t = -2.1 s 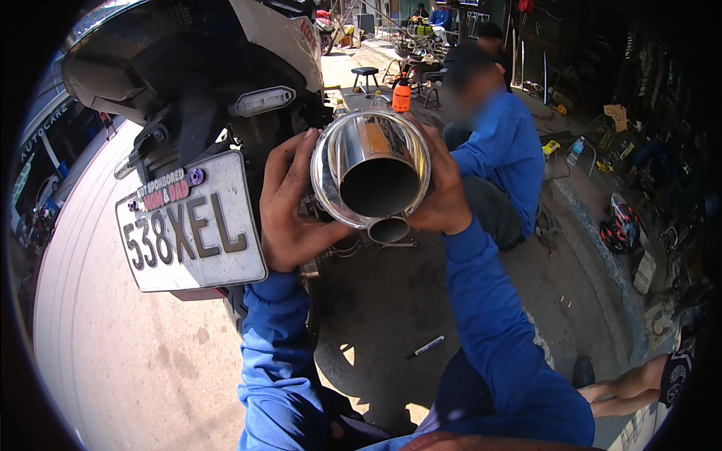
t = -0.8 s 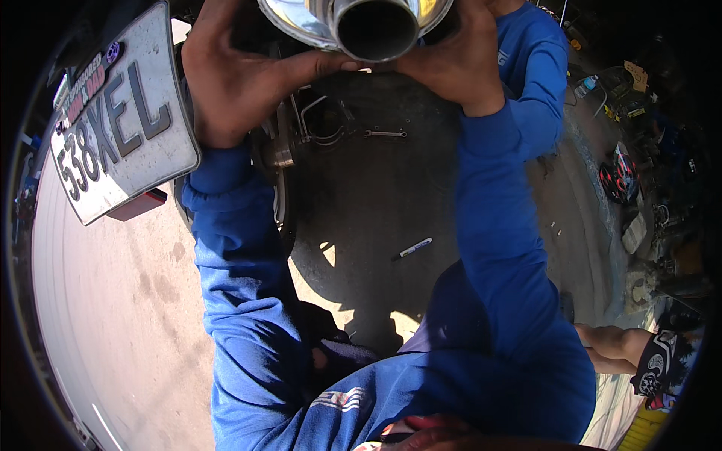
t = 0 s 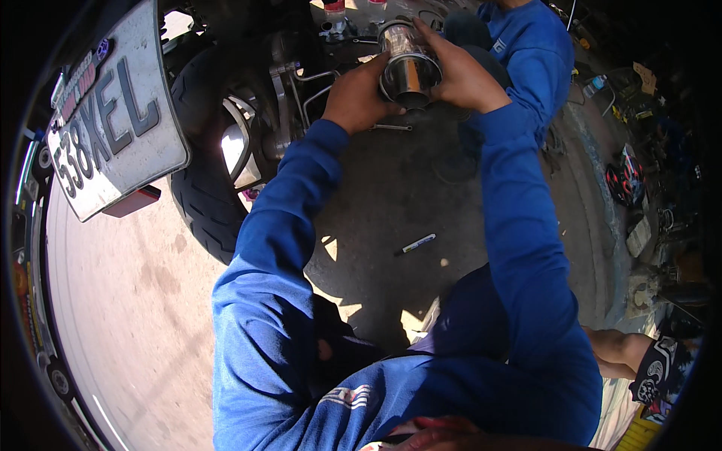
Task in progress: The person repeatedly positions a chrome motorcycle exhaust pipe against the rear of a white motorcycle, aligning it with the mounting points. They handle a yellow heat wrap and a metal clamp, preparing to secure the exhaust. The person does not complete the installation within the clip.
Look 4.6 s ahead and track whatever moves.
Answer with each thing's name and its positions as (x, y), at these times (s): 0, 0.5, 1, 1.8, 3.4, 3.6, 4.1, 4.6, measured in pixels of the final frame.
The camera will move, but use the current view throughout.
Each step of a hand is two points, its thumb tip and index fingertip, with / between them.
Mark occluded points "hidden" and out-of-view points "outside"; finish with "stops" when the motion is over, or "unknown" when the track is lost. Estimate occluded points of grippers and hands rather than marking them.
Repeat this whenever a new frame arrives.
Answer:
chrome exhaust muffler: (407, 62) (454, 143) stops
left hand: (401, 109)/(390, 53) (370, 87)/(361, 67) (365, 87)/(362, 73) (378, 95)/(379, 79) (375, 107)/(369, 85) stops
right hand: (427, 92)/(412, 23) (439, 55)/(438, 15) (451, 4)/outside (316, 64)/outside (250, 144)/(242, 127) (250, 151)/(240, 133) (249, 154)/(242, 137) (251, 154)/(242, 138)

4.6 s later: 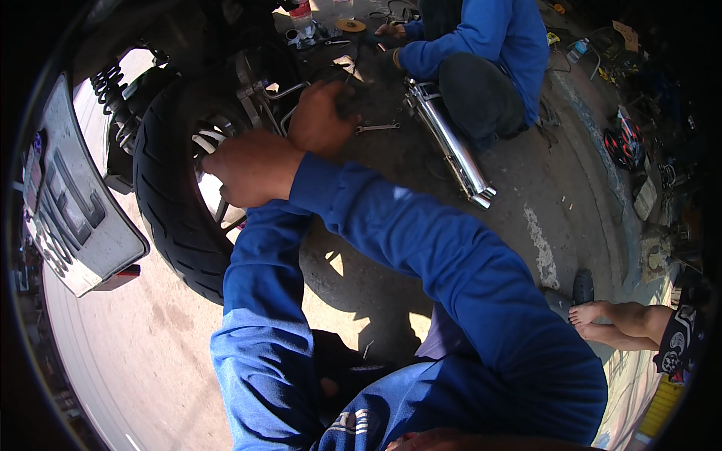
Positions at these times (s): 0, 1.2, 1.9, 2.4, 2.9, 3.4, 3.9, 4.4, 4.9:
white marker with black cap: (422, 247) (422, 247) (422, 247) (422, 247) (422, 247) (422, 247) (422, 247) (412, 253) (401, 227)
left hand: (354, 117)/(345, 92) (359, 116)/(345, 92) (360, 114)/(346, 93) (360, 113)/(345, 90) (358, 114)/(345, 91) (358, 113)/(346, 90) (365, 104)/(357, 91) (358, 95)/(349, 80) (377, 142)/(362, 120)
right hand: (231, 190)/(220, 174) (233, 191)/(232, 176) (238, 194)/(234, 184) (239, 193)/(235, 184) (240, 193)/(234, 183) (229, 191)/(218, 182) (374, 170)/(366, 159) (420, 251)/(409, 241) (383, 148)/(361, 135)

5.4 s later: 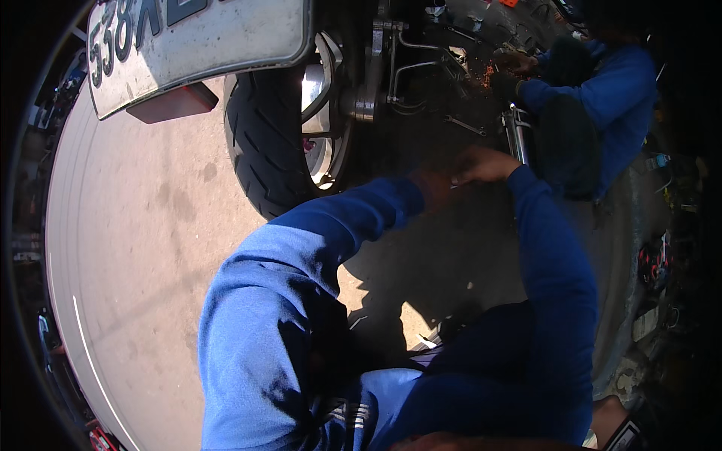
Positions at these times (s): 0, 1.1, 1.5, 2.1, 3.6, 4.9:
white marker with black cap: (456, 184) (419, 215) (424, 205) (421, 199) (419, 203) (417, 213)
left hand: (437, 197)/(445, 184) (399, 222)/(390, 214) (395, 216)/(390, 213) (383, 210)/(386, 206) (388, 211)/(380, 208) (384, 224)/(376, 215)
right hand: (454, 186)/(455, 175) (430, 224)/(430, 211) (432, 214)/(432, 203) (428, 203)/(432, 196) (425, 210)/(427, 201) (431, 220)/(429, 208)

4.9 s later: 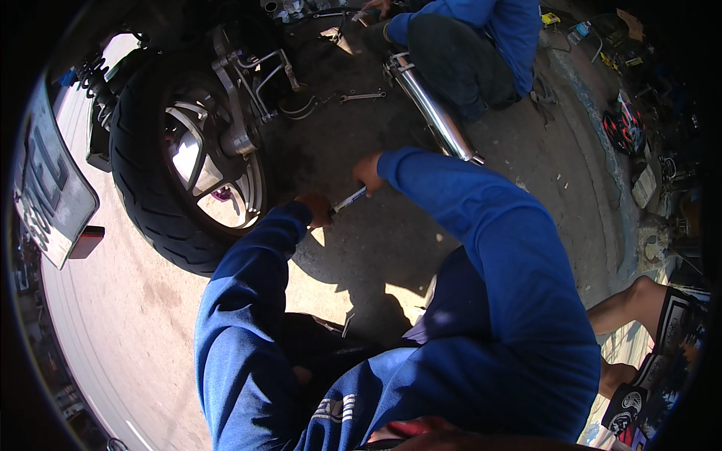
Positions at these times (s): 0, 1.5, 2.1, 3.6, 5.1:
white marker with black cap: (349, 201) (345, 185) (356, 173) (365, 175) (376, 250)
left hand: (331, 224)/(321, 220) (323, 223)/(321, 212) (320, 228)/(318, 218) (326, 222)/(325, 210) (316, 223)/(321, 205)
right hand: (371, 199)/(365, 188) (365, 191)/(363, 185) (368, 178)/(363, 174) (383, 176)/(380, 174) (377, 206)/(375, 194)

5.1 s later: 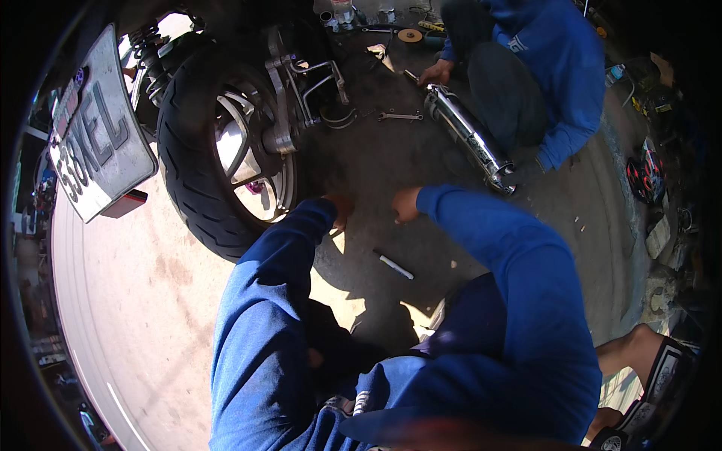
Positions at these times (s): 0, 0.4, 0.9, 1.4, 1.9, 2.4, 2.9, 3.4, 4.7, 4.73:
chrome exhaust muffler: (467, 135) (467, 135) (467, 135) (488, 1) outside outside outside outside outside outside
left hand: (339, 230)/(346, 214) (343, 217)/(354, 191) (422, 173)/(430, 141) unknown
right hand: (399, 223)/(399, 212) (392, 222)/(386, 211) (418, 192)/(412, 184) (532, 297)/(538, 251) unknown

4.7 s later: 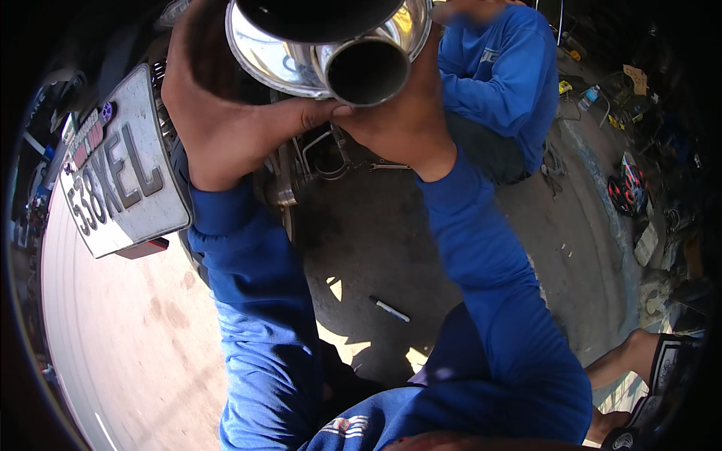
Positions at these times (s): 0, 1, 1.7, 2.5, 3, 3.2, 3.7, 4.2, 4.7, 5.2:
chrome exhaust muffler: (329, 41) (345, 20) (333, 42) (339, 31) (349, 42) (357, 43) (339, 37) (289, 50) (221, 32) (248, 44)
left hand: (351, 95)/outside (321, 82)/(246, 2) (354, 79)/outside (329, 97)/(274, 22) (326, 107)/(276, 30) (324, 111)/(273, 29) (332, 85)/(256, 2) (308, 116)/(251, 24) (275, 71)/(219, 18) (166, 90)/(145, 48)
right hand: (311, 102)/outside (318, 78)/outside (322, 86)/outside (326, 100)/outside (338, 119)/outside (336, 124)/outside (325, 100)/outside (312, 103)/outside (281, 98)/outside (260, 92)/outside

